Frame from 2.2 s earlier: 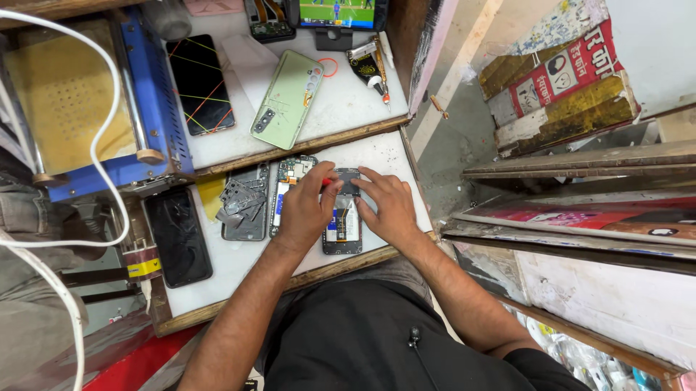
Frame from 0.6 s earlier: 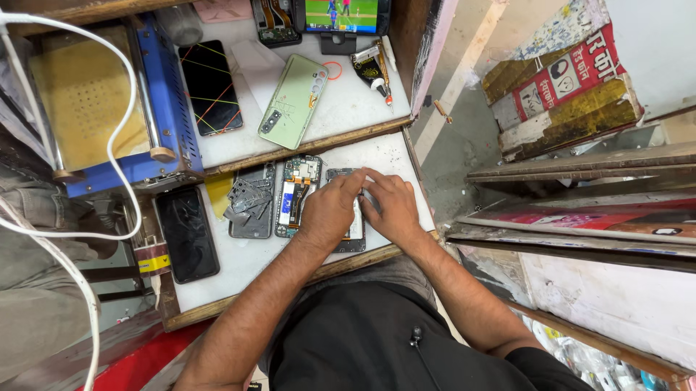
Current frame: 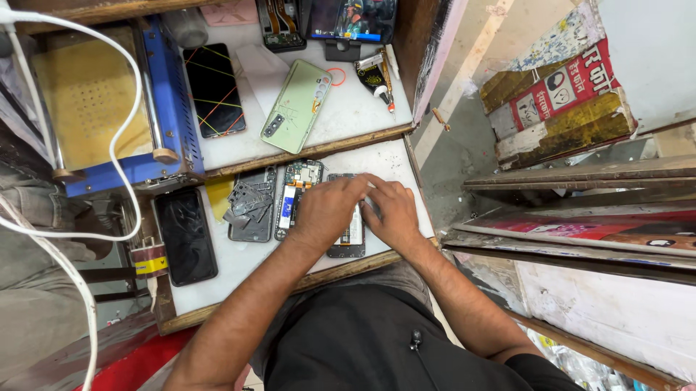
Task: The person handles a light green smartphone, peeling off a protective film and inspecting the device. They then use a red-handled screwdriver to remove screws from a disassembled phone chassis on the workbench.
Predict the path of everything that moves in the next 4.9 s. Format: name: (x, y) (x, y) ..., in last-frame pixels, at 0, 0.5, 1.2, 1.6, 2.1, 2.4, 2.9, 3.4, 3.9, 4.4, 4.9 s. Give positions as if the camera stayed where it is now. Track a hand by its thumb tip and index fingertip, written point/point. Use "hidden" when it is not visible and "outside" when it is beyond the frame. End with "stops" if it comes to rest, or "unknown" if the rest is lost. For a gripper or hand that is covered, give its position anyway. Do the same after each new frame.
red-handled screwdriver: hidden hidden hidden (330, 189) (159, 246) (182, 245) (184, 236) (190, 240) (191, 238) (270, 256) (247, 261)
left hand: (359, 189)/(363, 183) (352, 192)/(364, 176) (350, 196)/(361, 181) (342, 186)/(327, 172) (181, 244)/(154, 232) (217, 248)/(171, 243) (221, 245)/(175, 236) (221, 244)/(182, 240) (222, 243)/(180, 238) (281, 252)/(268, 247) (249, 266)/(242, 252)
right hand: (360, 205)/(359, 184) (363, 203)/(359, 189) (357, 203)/(357, 193) (354, 205)/(354, 195) (354, 203)/(356, 193) (354, 202)/(358, 191) (353, 200)/(357, 191) (353, 199)/(356, 190) (351, 199)/(352, 189) (317, 161)/(322, 156) (329, 150)/(326, 144)

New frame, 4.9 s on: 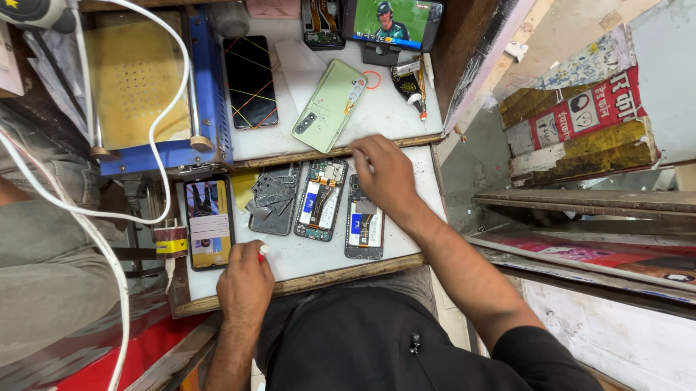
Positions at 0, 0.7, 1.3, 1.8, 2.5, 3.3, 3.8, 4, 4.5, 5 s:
red-handled screwdriver: (262, 254) (214, 242) (206, 218) (322, 207) (374, 185) (383, 191) (378, 190) hidden hidden hidden
left hand: (264, 259)/(258, 245) (237, 240)/(195, 225) (233, 220)/(191, 207) (336, 207)/(322, 190) (386, 185)/(383, 164) (386, 198)/(390, 173) (387, 193)/(381, 170) (387, 201)/(401, 179) (385, 202)/(387, 183) (383, 202)/(394, 184)
right hand: (357, 153)/(355, 147) (408, 188)/(401, 183) (405, 186)/(397, 182) (384, 212)/(383, 175) (380, 219)/(381, 175) (382, 218)/(384, 176) (380, 219)/(381, 175) (379, 218)/(379, 180) stops

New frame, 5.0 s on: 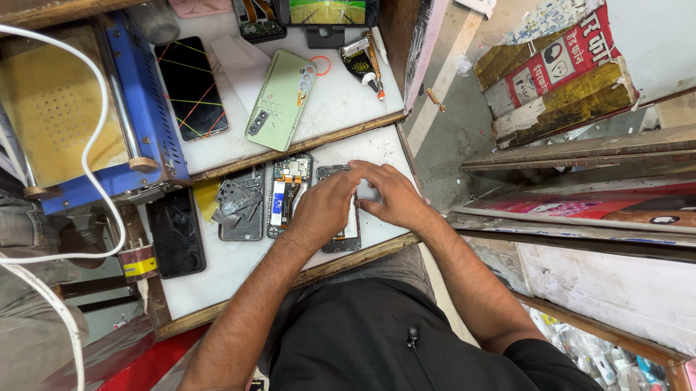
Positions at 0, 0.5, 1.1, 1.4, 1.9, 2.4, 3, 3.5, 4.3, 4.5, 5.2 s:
red-handled screwdriver: hidden hidden hidden hidden hidden hidden hidden (345, 178) (250, 245) (255, 245) (281, 233)
left hand: (354, 190)/(361, 170) (354, 189)/(356, 168) (360, 195)/(372, 175) (358, 202)/(379, 181) (353, 190)/(377, 167) (353, 184)/(374, 165) (354, 189)/(379, 173) (356, 181)/(346, 156) (265, 241)/(236, 228) (271, 242)/(244, 228) (291, 234)/(268, 217)
right hand: (357, 207)/(346, 168) (356, 207)/(347, 165) (360, 204)/(348, 162) (363, 196)/(346, 160) (357, 193)/(349, 174) (359, 193)/(350, 173) (361, 192)/(357, 177) (360, 188)/(355, 179) (351, 180)/(354, 173) (311, 146)/(316, 140) (360, 171)/(342, 159)

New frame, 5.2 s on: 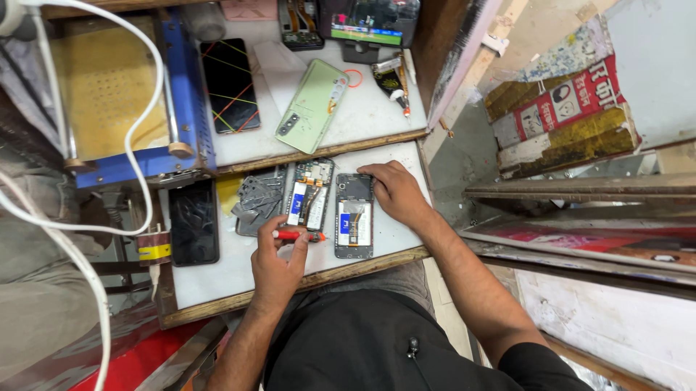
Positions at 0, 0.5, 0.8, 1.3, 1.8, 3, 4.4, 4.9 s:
red-handled screwdriver: (295, 235) (308, 195) (327, 177) (333, 180) (337, 183) hidden hidden hidden
left hand: (305, 237)/(284, 218) (314, 199)/(304, 178) (335, 180)/(326, 157) (339, 185)/(332, 161) (342, 187)/(336, 169) (350, 190)/(372, 172) (355, 183)/(349, 160) (356, 181)/(348, 165)
right hand: (377, 183)/(361, 170) (382, 193)/(367, 180) (384, 190)/(367, 175) (383, 191)/(366, 176) (383, 192)/(366, 177) (359, 202)/(355, 184) (353, 197)/(354, 184) (351, 193)/(352, 178)

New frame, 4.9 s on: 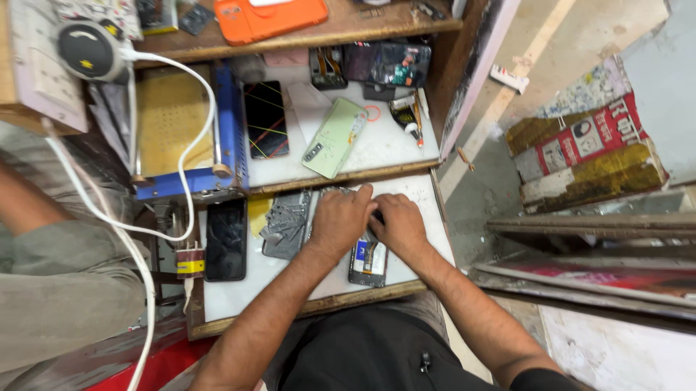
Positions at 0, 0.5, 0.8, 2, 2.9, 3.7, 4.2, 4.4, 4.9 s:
red-handled screwdriver: hidden (346, 202) (321, 209) (349, 207) (362, 200) (386, 196) hidden hidden hidden
left hand: (374, 206)/(367, 191) (355, 206)/(344, 186) (330, 212)/(315, 192) (356, 213)/(343, 183) (368, 203)/(362, 178) (389, 197)/(382, 185) (380, 194)/(385, 183) (377, 197)/(399, 174) (381, 197)/(398, 181)
right hand: (369, 218)/(370, 204) (368, 214)/(369, 209) (367, 216)/(371, 210) (390, 232)/(390, 202) (385, 237)/(388, 203) (387, 234)/(388, 205) (387, 231)/(387, 202) (386, 230)/(386, 202) (384, 223)/(384, 202)

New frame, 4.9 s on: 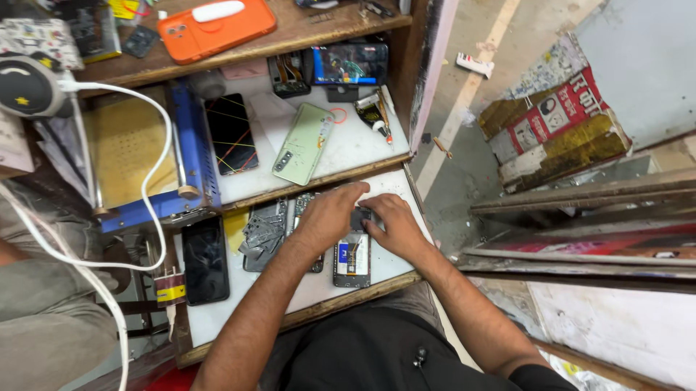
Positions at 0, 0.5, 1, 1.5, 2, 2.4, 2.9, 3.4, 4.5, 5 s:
red-handled screwdriver: hidden (351, 203) (314, 210) (285, 249) (297, 263) (292, 266) (307, 250) (349, 202) hidden hidden
left hand: (354, 198)/(369, 180) (355, 201)/(355, 182) (325, 211)/(308, 195) (297, 249)/(278, 238) (309, 261)/(290, 250) (303, 265)/(284, 252) (318, 252)/(299, 233) (358, 204)/(348, 180) (374, 210)/(384, 187) (377, 205)/(379, 186)
right hand: (363, 223)/(359, 202) (356, 215)/(355, 204) (352, 211)/(355, 205) (352, 210)/(357, 203) (354, 208)/(356, 203) (313, 166)/(316, 161) (363, 180)/(355, 174) (378, 226)/(373, 195) (368, 235)/(384, 182) (371, 231)/(385, 181)

